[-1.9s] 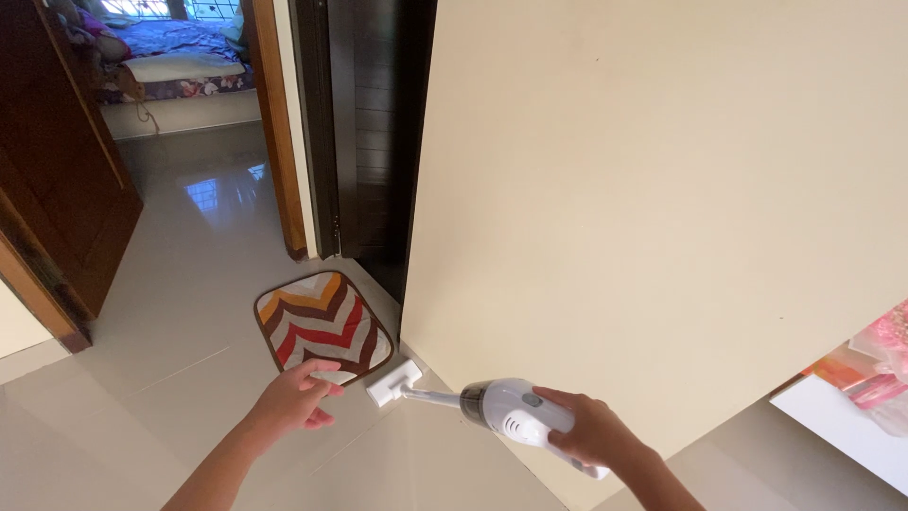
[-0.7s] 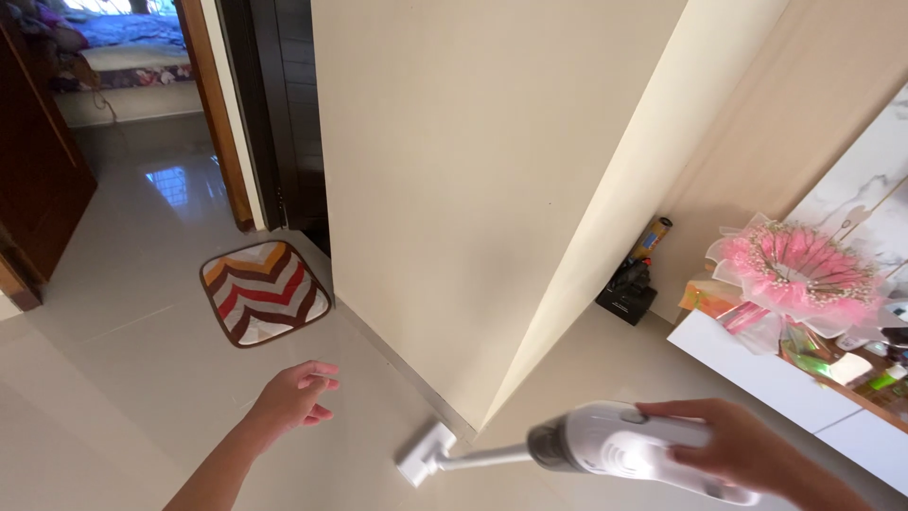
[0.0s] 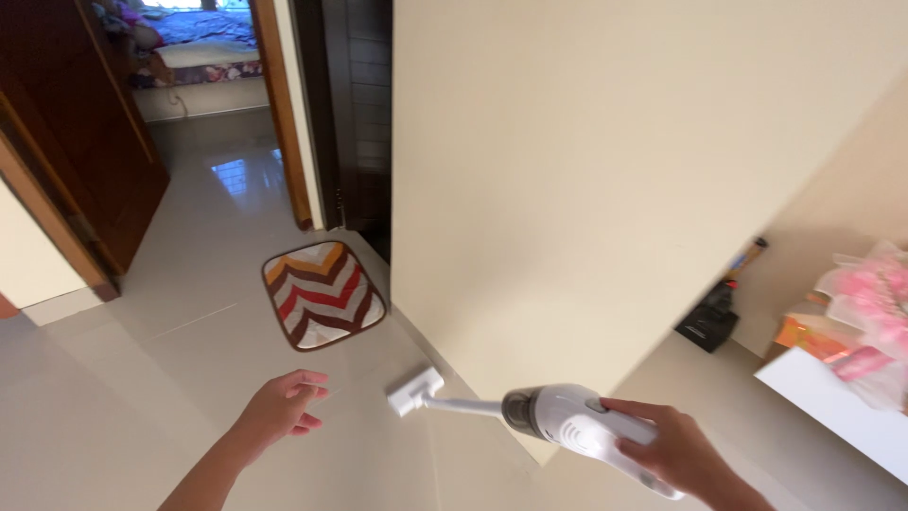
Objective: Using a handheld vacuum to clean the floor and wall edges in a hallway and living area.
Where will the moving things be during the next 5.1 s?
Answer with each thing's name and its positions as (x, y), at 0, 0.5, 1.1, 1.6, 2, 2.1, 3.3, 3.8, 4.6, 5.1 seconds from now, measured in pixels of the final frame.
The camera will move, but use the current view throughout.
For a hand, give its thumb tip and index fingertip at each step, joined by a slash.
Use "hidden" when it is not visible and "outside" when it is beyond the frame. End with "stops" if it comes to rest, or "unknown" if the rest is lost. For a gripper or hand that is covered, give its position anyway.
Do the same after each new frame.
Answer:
white handheld stick vacuum: (553, 416) (481, 372) (571, 421) (686, 482) (694, 465) (656, 454) (491, 409) (641, 481) (556, 434) (453, 379)
left hand: (310, 385)/(326, 382) (281, 379)/(296, 379) (329, 403)/(343, 400) (372, 441)/(383, 431) (340, 426)/(352, 418) (327, 422)/(338, 418) (287, 432)/(300, 428) (347, 459)/(360, 449) (283, 458)/(298, 446) (251, 415)/(259, 410)
right hand: (612, 442)/(600, 403) (528, 408)/(519, 369) (636, 454)/(622, 412) outside/(744, 461) (791, 489)/(763, 448) (746, 475)/(727, 433) (538, 438)/(520, 394) (720, 498)/(678, 444) (623, 457)/(591, 411) (487, 411)/(478, 370)

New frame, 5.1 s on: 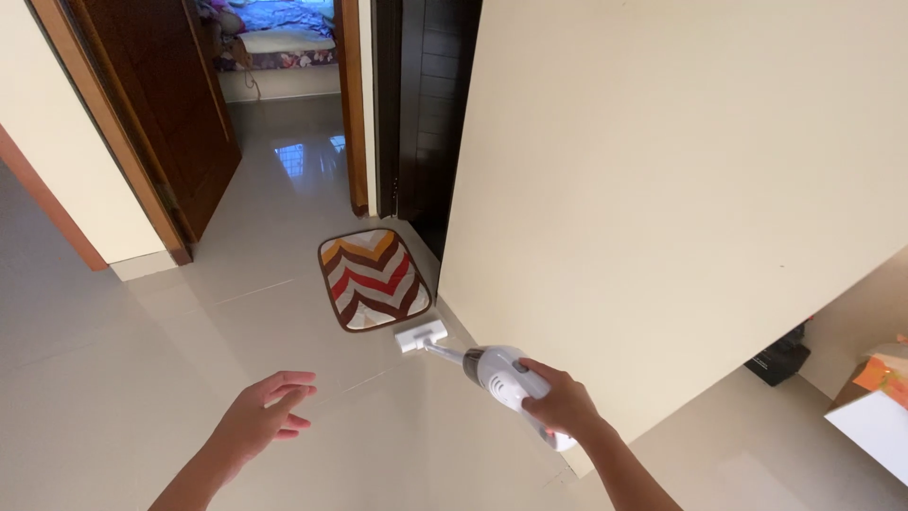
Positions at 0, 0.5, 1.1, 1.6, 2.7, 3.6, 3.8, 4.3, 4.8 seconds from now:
white handheld stick vacuum: (495, 370) (506, 371) (566, 468) outside (436, 396) outside outside outside (412, 503)
left hand: (304, 384)/(310, 381) (310, 404)/(317, 396) (345, 431)/(354, 419) (327, 468)/(341, 446) (240, 390)/(253, 382) (291, 466)/(306, 443) (294, 496)/(306, 471) (217, 490)/(238, 462) (112, 449)/(141, 425)
right hand: (528, 406)/(521, 364) (527, 387)/(545, 364) (629, 498)/(618, 445) outside (454, 420)/(464, 413) outside/(578, 499) outside outside outside/(443, 462)

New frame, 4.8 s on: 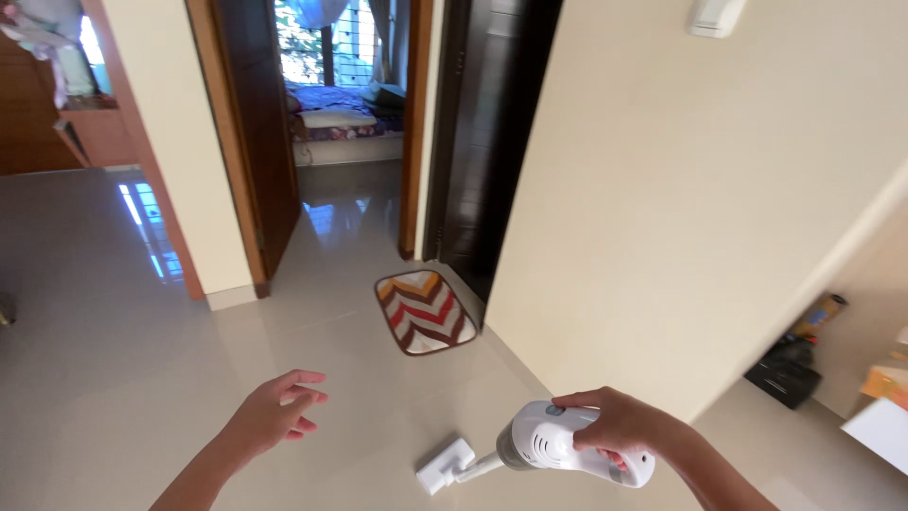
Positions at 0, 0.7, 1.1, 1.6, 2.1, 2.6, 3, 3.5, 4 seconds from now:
white handheld stick vacuum: (535, 434) (477, 372) (444, 343) (421, 309) (407, 300) (410, 286) (413, 267) (410, 251) (417, 236)
left hand: (312, 392)/(320, 382) (280, 365)/(289, 355) (285, 330)/(292, 323) (276, 297)/(283, 292) (267, 261)/(274, 261) (261, 256)/(264, 259) (286, 253)/(289, 256) (283, 264)/(286, 266) (286, 250)/(290, 253)
right hand: (583, 446)/(552, 408) (506, 388)/(494, 356) (463, 352)/(464, 331) (437, 320)/(450, 303) (413, 308)/(434, 300) (420, 283)/(435, 284) (420, 277)/(433, 265) (422, 259)/(427, 244) (440, 235)/(434, 223)

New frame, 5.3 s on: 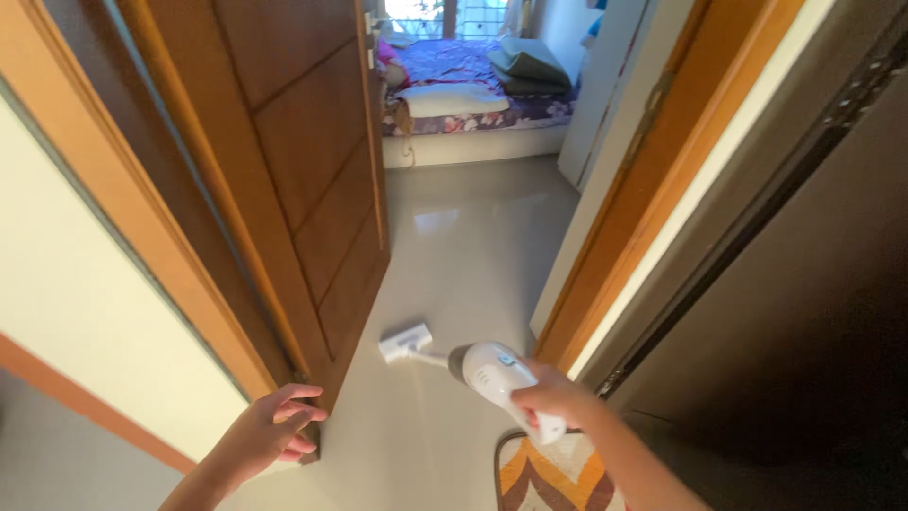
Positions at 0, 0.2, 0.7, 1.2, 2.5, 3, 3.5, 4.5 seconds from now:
white handheld stick vacuum: (488, 370) (465, 370) (487, 389) (480, 460) outside outside (399, 508) outside
left hand: (310, 408)/(315, 393) (281, 417)/(287, 401) (275, 435)/(284, 422) (263, 435)/(280, 416) outside outside/(183, 502) (164, 458)/(193, 437) outside
right hand: (515, 402)/(502, 365) (493, 404)/(485, 361) (541, 423)/(506, 375) outside/(503, 442) outside outside outside/(438, 504) outside

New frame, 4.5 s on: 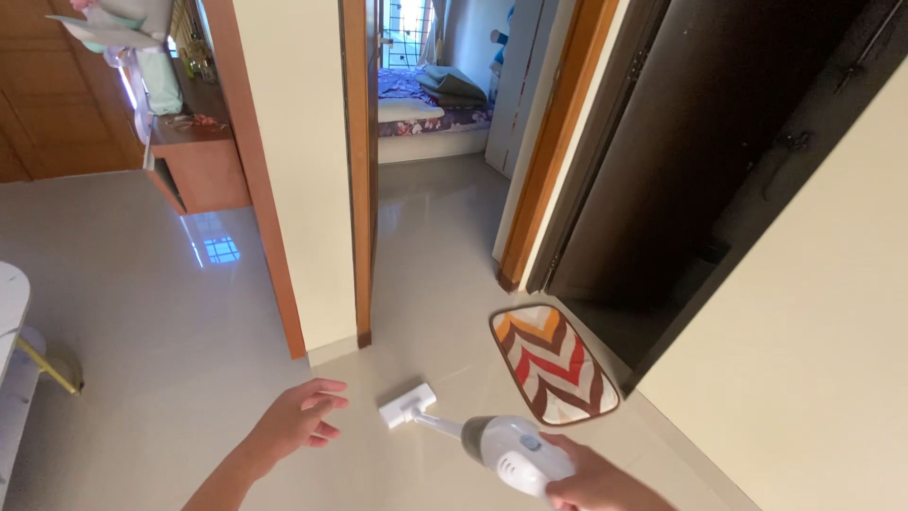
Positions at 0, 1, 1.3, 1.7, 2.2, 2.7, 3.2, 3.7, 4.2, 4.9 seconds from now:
white handheld stick vacuum: (502, 446) (440, 424) (439, 446) (419, 425) (399, 450) outside outside outside outside outside
left hand: (332, 397)/(341, 390) (241, 402)/(257, 396) (245, 396)/(259, 391) (246, 411)/(264, 404) (209, 451)/(231, 440) (270, 481)/(293, 473) (377, 489)/(392, 485) (375, 421)/(388, 425) (380, 408)/(394, 413) (405, 436)/(419, 442)
right hand: (561, 506)/(545, 444) (461, 473)/(468, 415) (484, 505)/(479, 433) (461, 482)/(459, 417) outside/(437, 440) outside outside outside outside outside

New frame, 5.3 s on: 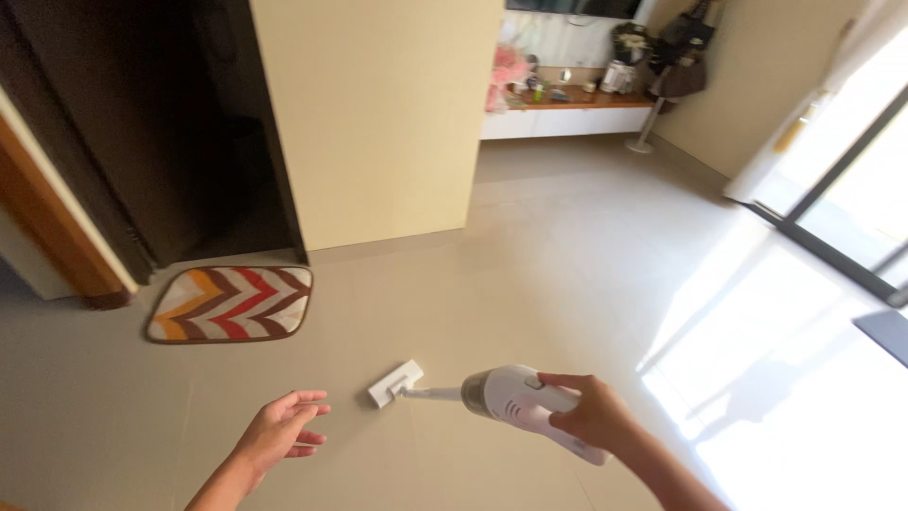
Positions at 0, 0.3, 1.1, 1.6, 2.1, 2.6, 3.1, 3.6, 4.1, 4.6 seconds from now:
white handheld stick vacuum: (504, 395) (588, 424) (625, 399) (597, 350) (581, 323) (557, 281) (530, 256) (561, 255) (622, 262) (605, 246)
left hand: (315, 402)/(324, 398) (381, 391)/(388, 388) (446, 355)/(452, 354) (468, 282)/(478, 281) (458, 273)/(462, 275) (446, 251)/(450, 253) (449, 240)/(452, 244) (468, 234)/(474, 236) (536, 222)/(540, 224) (608, 217)/(597, 229)
right hand: (558, 419)/(542, 376) (668, 454)/(637, 408) (661, 436)/(662, 394) (620, 387)/(624, 354) (615, 358)/(610, 324) (583, 313)/(571, 282) (550, 282)/(545, 258) (591, 278)/(576, 253) (658, 276)/(658, 260) (623, 238)/(609, 252)

